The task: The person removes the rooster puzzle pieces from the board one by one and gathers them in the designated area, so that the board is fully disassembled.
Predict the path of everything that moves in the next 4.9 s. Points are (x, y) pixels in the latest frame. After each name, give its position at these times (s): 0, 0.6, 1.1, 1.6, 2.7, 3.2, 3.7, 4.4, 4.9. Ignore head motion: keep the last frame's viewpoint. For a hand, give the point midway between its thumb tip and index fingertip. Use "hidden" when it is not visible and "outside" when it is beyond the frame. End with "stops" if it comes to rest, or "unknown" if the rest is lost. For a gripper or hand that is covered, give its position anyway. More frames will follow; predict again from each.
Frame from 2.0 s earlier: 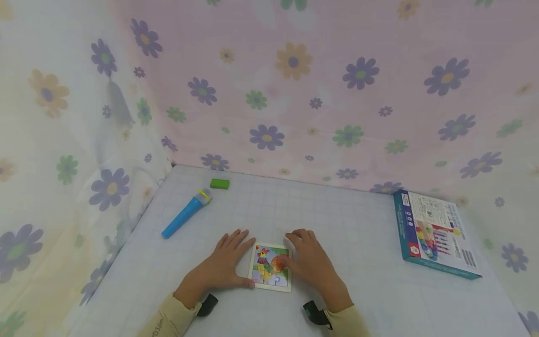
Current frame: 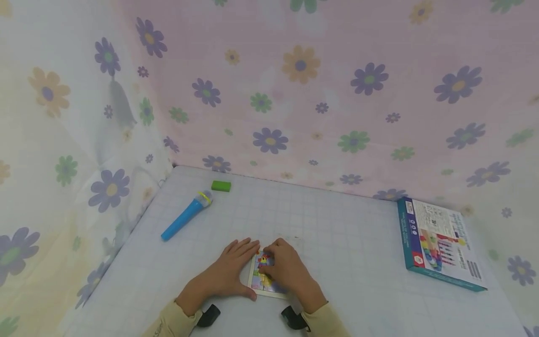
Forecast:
rooster head puzzle piece: (264, 259) (263, 260) (261, 257) (260, 260) (266, 246) (275, 217) (282, 208) stops
right hand: (266, 262) (265, 263) (263, 261) (264, 263) (271, 247) (279, 220) (287, 209) stops

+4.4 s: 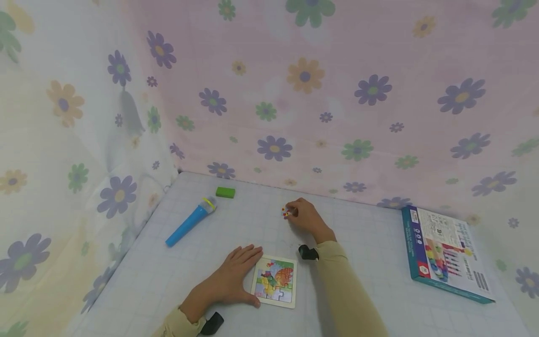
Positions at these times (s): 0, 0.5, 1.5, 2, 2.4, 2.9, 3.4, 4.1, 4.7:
blue and green puzzle piece: (276, 268) (276, 268) (276, 268) (277, 269) (277, 270) (278, 267) (276, 269) (276, 268) (295, 225)
right hand: (292, 213) (295, 216) (283, 272) (282, 273) (282, 274) (280, 272) (280, 270) (282, 267) (303, 227)

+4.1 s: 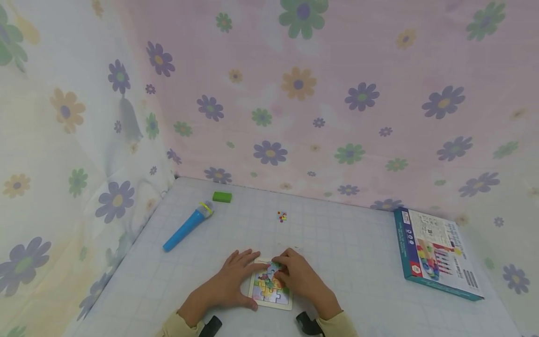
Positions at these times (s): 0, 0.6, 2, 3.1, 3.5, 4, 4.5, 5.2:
blue and green puzzle piece: (273, 270) (291, 228) (295, 218) stops
green and red corner puzzle piece: (284, 270) (284, 270) (284, 270) (284, 261) (283, 260) (283, 261) (293, 248) (310, 219)
right hand: (278, 269) (298, 229) (300, 245) (289, 267) (288, 266) (287, 264) (300, 249) (317, 220)

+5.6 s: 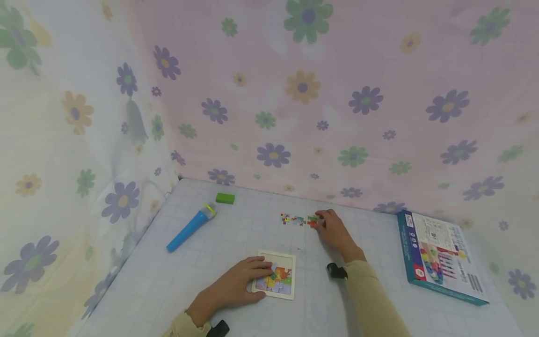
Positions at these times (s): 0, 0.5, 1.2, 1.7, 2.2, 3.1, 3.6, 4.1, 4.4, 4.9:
yellow and green edge puzzle piece: hidden hidden (262, 273) (263, 272) (264, 273) (264, 273) (264, 273) (275, 250) (283, 235) (285, 233)
left hand: (276, 285) (276, 286) (269, 277) (269, 275) (268, 271) stops
right hand: (320, 220) (291, 246) (276, 265) (269, 275) (270, 275) (267, 274) (268, 271) (280, 250) (288, 235) (292, 232)

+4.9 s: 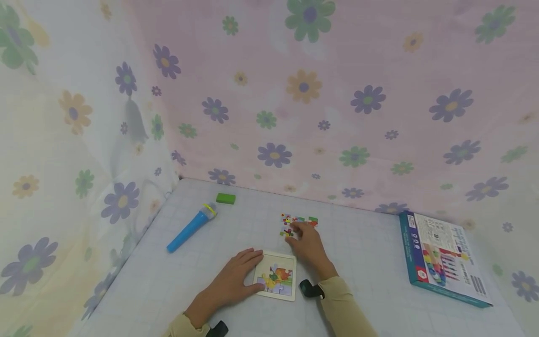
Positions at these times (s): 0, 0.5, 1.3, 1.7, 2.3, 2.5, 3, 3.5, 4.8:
rooster body puzzle piece: (275, 274) (275, 274) (275, 274) (275, 274) (275, 274) (275, 274) (276, 272) (276, 271) (299, 234)
right hand: (293, 233) (293, 234) (294, 235) (293, 249) (279, 275) (279, 275) (279, 275) (280, 273) (305, 234)

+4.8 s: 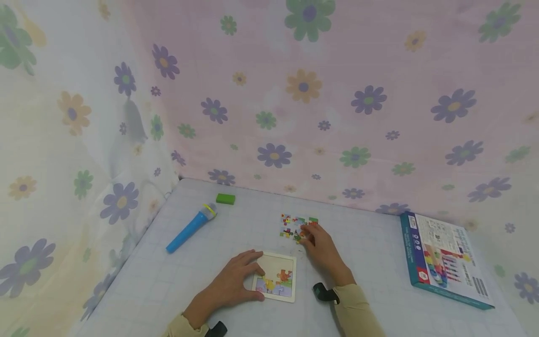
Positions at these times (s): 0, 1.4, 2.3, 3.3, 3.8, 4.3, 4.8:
right hand: (305, 235) (305, 234) (305, 234) (299, 265) (288, 279) stops

